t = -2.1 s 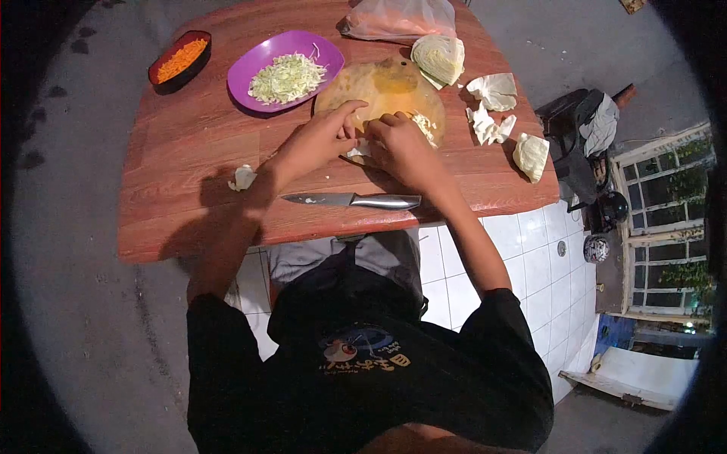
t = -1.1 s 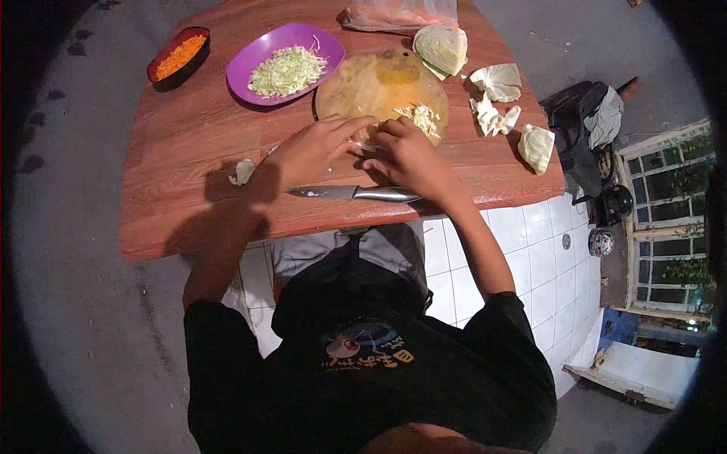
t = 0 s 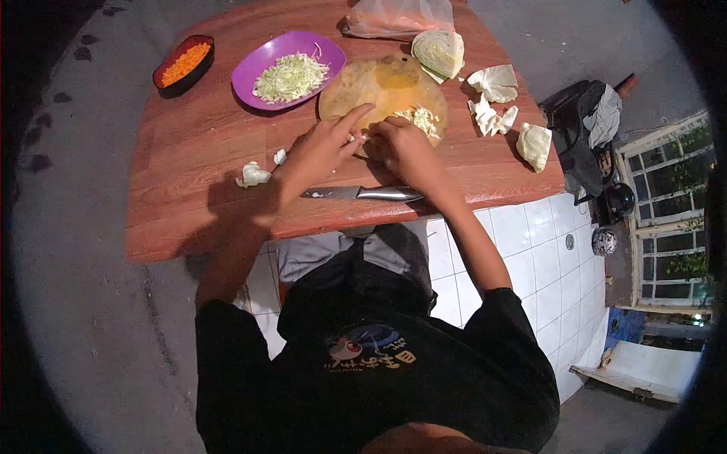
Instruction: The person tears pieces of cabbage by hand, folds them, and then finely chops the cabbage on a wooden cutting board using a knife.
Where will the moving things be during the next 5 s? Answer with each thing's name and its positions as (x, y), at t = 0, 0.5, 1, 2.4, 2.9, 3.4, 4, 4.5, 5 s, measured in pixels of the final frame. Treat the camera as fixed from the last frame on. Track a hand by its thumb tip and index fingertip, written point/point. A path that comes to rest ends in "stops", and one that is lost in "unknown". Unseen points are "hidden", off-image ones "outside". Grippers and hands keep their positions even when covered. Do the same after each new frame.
steel kitchen knife: (360, 193) (360, 193) (360, 193) (405, 165) (402, 167) (397, 168) (394, 171) (392, 169) (388, 162)
small cabbage leaf piece: (361, 138) (373, 112) (377, 117) (371, 124) (382, 132) (376, 137) stops
left hand: (360, 143)/(373, 107) (367, 115)/(356, 86) (377, 127)/(373, 91) (356, 132)/(361, 125) (375, 145)/(382, 138) (379, 143)/(377, 138) stops
right hand: (378, 148)/(376, 136) (379, 114)/(377, 115) (393, 139)/(390, 120) (418, 192)/(420, 182) (412, 190)/(418, 176) (405, 196)/(412, 182) (402, 200)/(411, 187) (399, 206)/(408, 185) (390, 194)/(399, 169)

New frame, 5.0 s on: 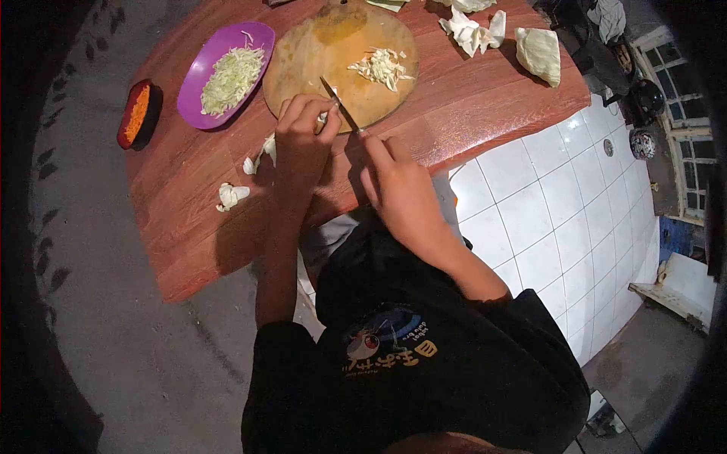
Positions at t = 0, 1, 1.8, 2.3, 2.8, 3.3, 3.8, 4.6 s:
steel kitchen knife: (357, 129) (356, 135) (355, 140) (351, 136) (340, 126) (349, 137) (351, 147) (345, 135)
right hand: (364, 171)/(365, 139) (368, 174)/(379, 163) (367, 182)/(369, 154) (364, 181)/(364, 151) (345, 181)/(349, 141) (356, 185)/(365, 160) (357, 199)/(364, 154) (349, 181)/(356, 151)

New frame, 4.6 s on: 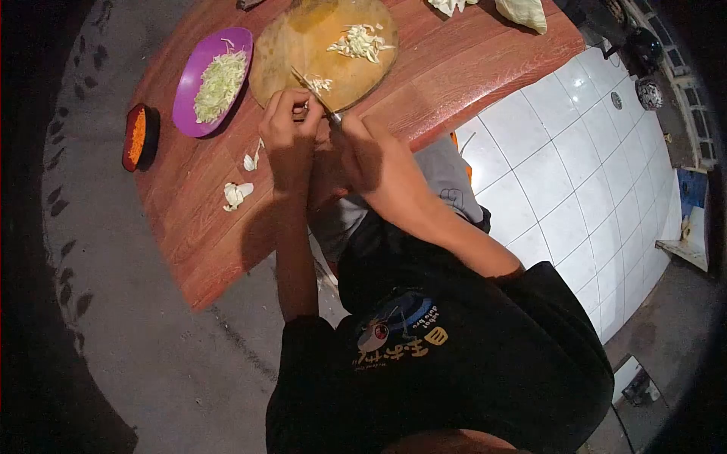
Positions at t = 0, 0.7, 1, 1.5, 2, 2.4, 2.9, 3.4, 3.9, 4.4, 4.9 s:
steel kitchen knife: (332, 113) (334, 118) (341, 116) (333, 123) (336, 129) (332, 128) (315, 113) (328, 131) (322, 120) (330, 130) (330, 124)
right hand: (344, 159)/(344, 127) (347, 166)/(348, 133) (357, 162)/(357, 132) (348, 168)/(344, 135) (351, 171)/(351, 145) (349, 172)/(349, 144) (330, 167)/(327, 142) (344, 173)/(343, 141) (337, 163)/(336, 137) (346, 168)/(344, 144) (347, 163)/(342, 137)

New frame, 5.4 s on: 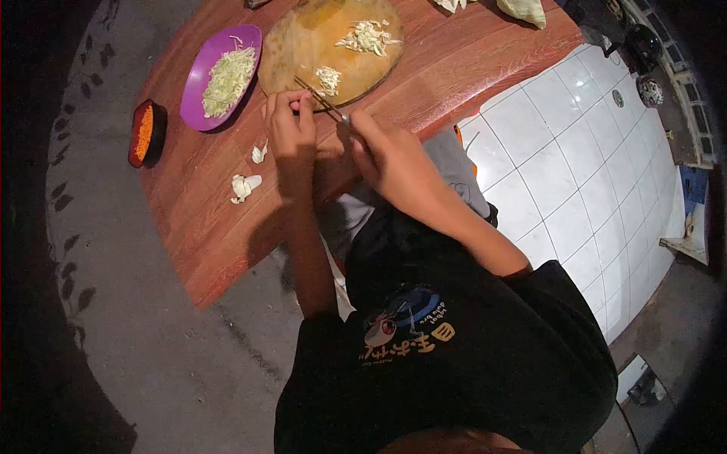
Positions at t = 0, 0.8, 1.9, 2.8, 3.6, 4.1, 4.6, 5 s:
steel kitchen knife: (341, 116) (349, 113) (336, 113) (392, 79) (415, 44) (377, 34) (383, 80) (360, 116)
pale cabbage leaf piece with thin stem: hidden hidden hidden (274, 139) (274, 139) (274, 139) (274, 139) (244, 158)
left hand: (307, 95)/(302, 94) (306, 96)/(301, 96) (303, 97)/(299, 96) (325, 59)/(312, 53) (272, 159)/(265, 157) (252, 173)/(247, 173) (275, 151)/(266, 143) (244, 166)/(238, 160)
right hand: (358, 146)/(354, 123) (364, 151)/(366, 130) (354, 145)/(351, 124) (411, 95)/(419, 94) (457, 40)/(428, 27) (427, 21)/(399, 10) (410, 77)/(401, 74) (390, 122)/(370, 100)

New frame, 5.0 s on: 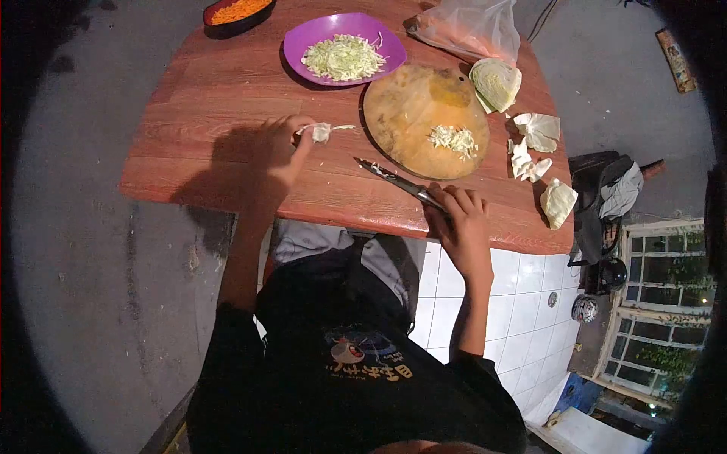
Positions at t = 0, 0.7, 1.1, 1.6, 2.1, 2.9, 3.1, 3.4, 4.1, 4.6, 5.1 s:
steel kitchen knife: (413, 190) (416, 191) (416, 191) (416, 191) (416, 191) (416, 191) (416, 191) (416, 191) (416, 191) (417, 189) (461, 233)
pale cabbage leaf piece with thin stem: (320, 133) (413, 143) (412, 145) (407, 151) (406, 150) (402, 155) (401, 153) (408, 140) (399, 152) (411, 148) (413, 147)
left hand: (312, 137)/(313, 127) (407, 133)/(407, 127) (403, 135)/(405, 130) (405, 139)/(402, 133) (403, 142)/(400, 135) (395, 151)/(396, 144) (398, 149)/(396, 141) (399, 141)/(401, 132) (403, 147)/(406, 138) (403, 152)/(408, 140) (411, 151)/(413, 143)
right hand: (431, 213)/(433, 189) (419, 137)/(419, 127) (426, 152)/(420, 140) (424, 155)/(421, 140) (419, 151)/(417, 141) (417, 166)/(414, 150) (415, 160)/(416, 149) (412, 151)/(417, 136) (415, 157)/(416, 144) (428, 190)/(429, 167) (470, 247)/(470, 225)

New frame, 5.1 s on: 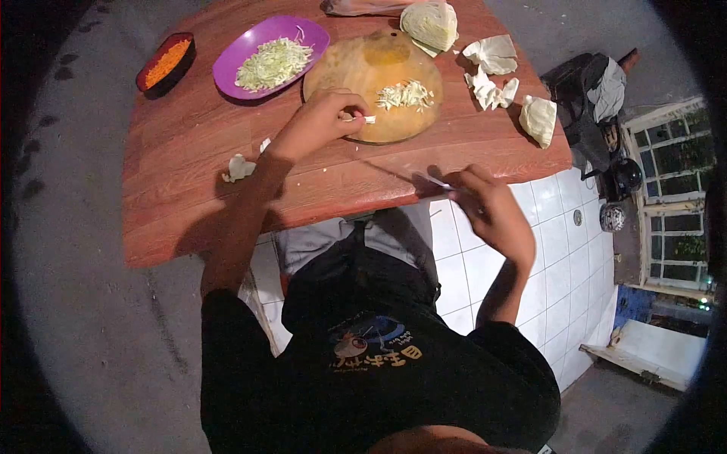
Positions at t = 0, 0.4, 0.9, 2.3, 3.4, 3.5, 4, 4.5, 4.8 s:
steel kitchen knife: (441, 185) (406, 146) (388, 151) (392, 155) (384, 154) (385, 151) (394, 157) (380, 141) (397, 157)
pale cabbage leaf piece with thin stem: (363, 119) (367, 121) (359, 126) (355, 129) stops
right hand: (453, 196)/(445, 174) (414, 167)/(419, 153) (401, 189)/(398, 164) (402, 180)/(404, 163) (386, 192)/(392, 165) (383, 192)/(392, 163) (389, 200)/(393, 182) (369, 183)/(377, 160) (390, 200)/(395, 181)

